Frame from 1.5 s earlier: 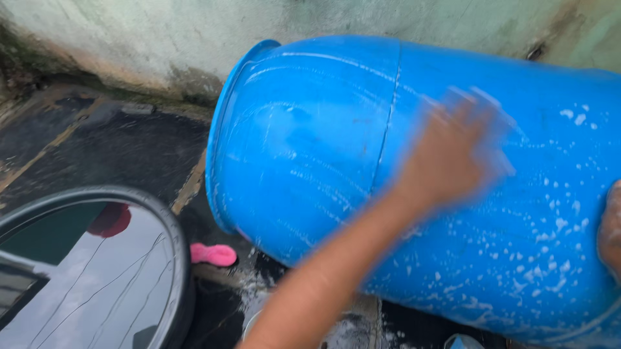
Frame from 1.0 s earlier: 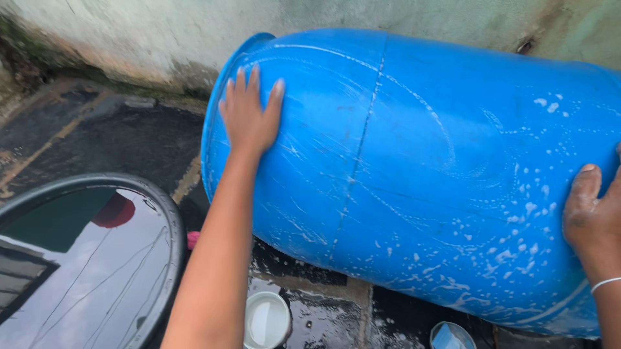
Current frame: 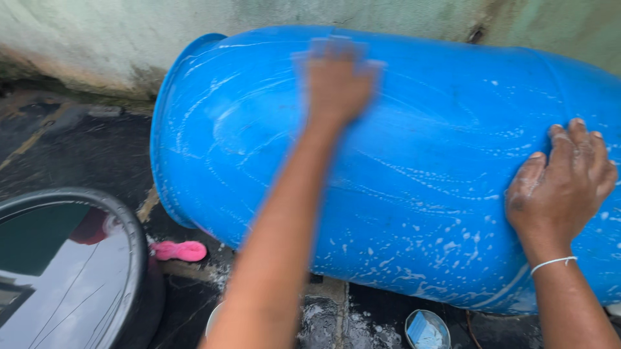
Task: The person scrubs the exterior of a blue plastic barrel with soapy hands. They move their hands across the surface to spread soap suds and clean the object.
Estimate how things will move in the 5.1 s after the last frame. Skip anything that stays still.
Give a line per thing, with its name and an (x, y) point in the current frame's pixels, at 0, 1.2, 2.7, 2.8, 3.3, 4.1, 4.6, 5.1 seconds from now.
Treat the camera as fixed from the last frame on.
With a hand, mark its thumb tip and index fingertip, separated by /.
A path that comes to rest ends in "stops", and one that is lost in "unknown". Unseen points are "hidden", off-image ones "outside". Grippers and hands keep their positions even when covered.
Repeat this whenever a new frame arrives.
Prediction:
left hand: (376, 66)/(360, 43) (281, 202)/(269, 173) (370, 210)/(359, 175) (370, 211)/(358, 177) (367, 214)/(356, 180) (368, 210)/(357, 176) (367, 244)/(351, 187) (338, 270)/(342, 200)
right hand: (539, 163)/(552, 142) (256, 203)/(274, 145) (406, 176)/(437, 129) (423, 164)/(452, 117) (548, 141)/(570, 113) outside (481, 179)/(516, 137) (545, 263)/(598, 250)

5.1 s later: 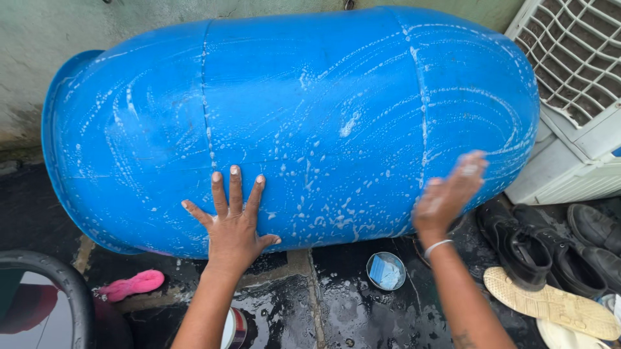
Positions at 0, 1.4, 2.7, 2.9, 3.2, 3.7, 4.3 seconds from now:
left hand: (279, 246)/(260, 179) (279, 251)/(264, 184) (276, 240)/(257, 189) (242, 200)/(206, 164) (232, 189)/(195, 163) (234, 191)/(198, 165) (233, 186)/(208, 163)
right hand: (435, 177)/(467, 153) (380, 77)/(398, 46) (191, 155)/(201, 97) (354, 89)/(375, 51) (398, 58)/(424, 39) (291, 60)/(308, 33) (300, 179)/(320, 144)

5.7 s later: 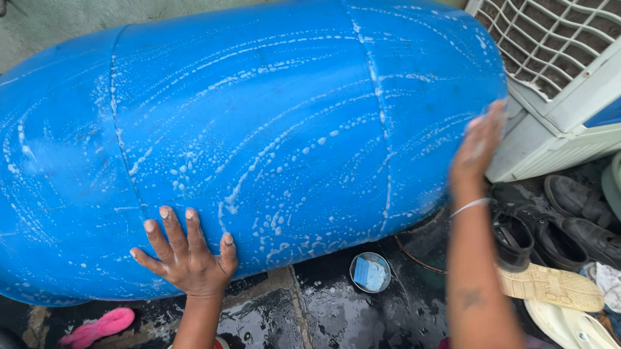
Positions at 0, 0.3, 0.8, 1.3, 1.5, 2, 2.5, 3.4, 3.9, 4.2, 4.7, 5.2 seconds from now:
left hand: (225, 236)/(191, 210) (223, 231)/(189, 205) (225, 234)/(191, 209) (227, 236)/(193, 211) (228, 238)/(194, 212) (225, 236)/(191, 210) (224, 237)/(190, 211) (226, 237)/(185, 216) (222, 238)/(181, 217) stops
right hand: (479, 114)/(499, 90) (338, 200)/(362, 156) (480, 100)/(501, 83) (423, 137)/(450, 104) (511, 120)/(517, 110) (334, 169)/(358, 117) (411, 105)/(431, 72) (278, 160)/(285, 117) (432, 74)/(452, 53) (275, 148)/(278, 110) (441, 74)/(455, 62) (163, 194)/(148, 139)

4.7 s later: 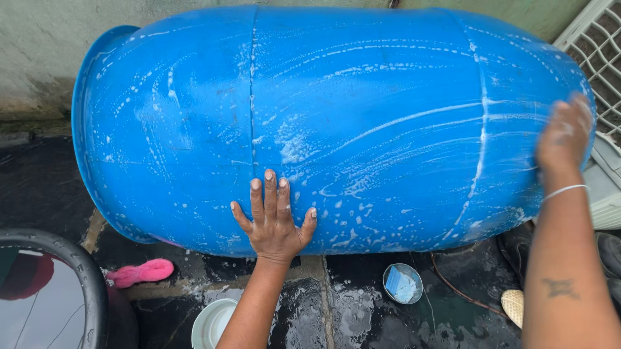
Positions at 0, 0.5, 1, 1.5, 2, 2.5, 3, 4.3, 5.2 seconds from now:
left hand: (311, 208)/(284, 181) (312, 209)/(285, 182) (311, 207)/(285, 182) (311, 210)/(283, 184) (313, 209)/(285, 181) (311, 208)/(284, 180) (285, 197)/(256, 166) (163, 193)/(131, 178) (157, 196)/(128, 181)
right hand: (559, 100)/(575, 91) (281, 155)/(284, 103) (345, 98)/(366, 55) (473, 45)/(489, 30) (331, 133)/(346, 75) (602, 151)/(615, 132) (324, 184)/(330, 139) (210, 184)/(206, 143) (167, 189)/(155, 141)

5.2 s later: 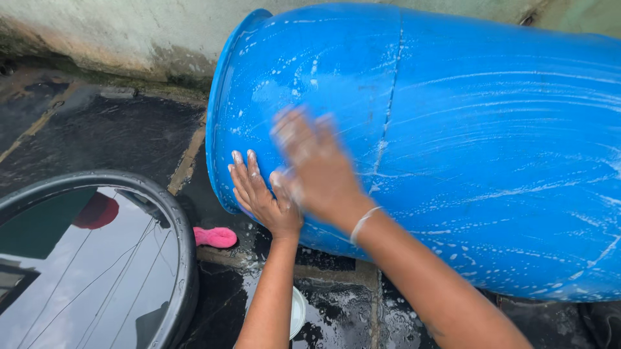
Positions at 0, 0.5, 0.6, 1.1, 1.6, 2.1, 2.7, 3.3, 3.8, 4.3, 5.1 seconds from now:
blue plastic barrel: (456, 153) (456, 153) (456, 153) (432, 146) (430, 149) (451, 150) (439, 133) (457, 136) (497, 147) (489, 144) (489, 144)
left hand: (274, 173)/(249, 152) (272, 168)/(247, 148) (273, 168)/(248, 148) (196, 166)/(191, 153) (208, 166)/(213, 158) (248, 165)/(218, 160) (207, 199)/(209, 190) (200, 165)/(213, 167) (429, 143)/(433, 99) (360, 160)/(334, 121) (359, 158)/(332, 128)
right hand: (289, 169)/(292, 120) (492, 51)/(514, 29) (427, 53)/(447, 27) (239, 211)/(228, 182) (313, 81)/(328, 37) (360, 262)/(328, 248) outside outside outside outside outside

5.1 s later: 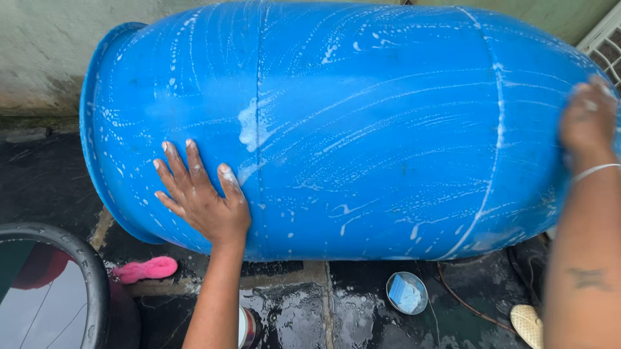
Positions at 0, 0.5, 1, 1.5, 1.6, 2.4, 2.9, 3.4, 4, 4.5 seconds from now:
left hand: (226, 164)/(192, 141) (328, 178)/(300, 145) (325, 173)/(298, 139) (332, 249)/(313, 168) (332, 249)/(314, 167) (332, 247)/(308, 164) (333, 247)/(311, 162) (332, 241)/(314, 160) (326, 245)/(311, 170) (258, 246)/(221, 167)
right hand: (555, 75)/(570, 59) (384, 57)/(393, 27) (577, 172)/(608, 157) (554, 102)/(581, 75) (605, 132)/outside (611, 190)/outside (546, 160)/(582, 131) (354, 220)/(371, 185) (352, 194)/(365, 161) (425, 146)/(455, 115)

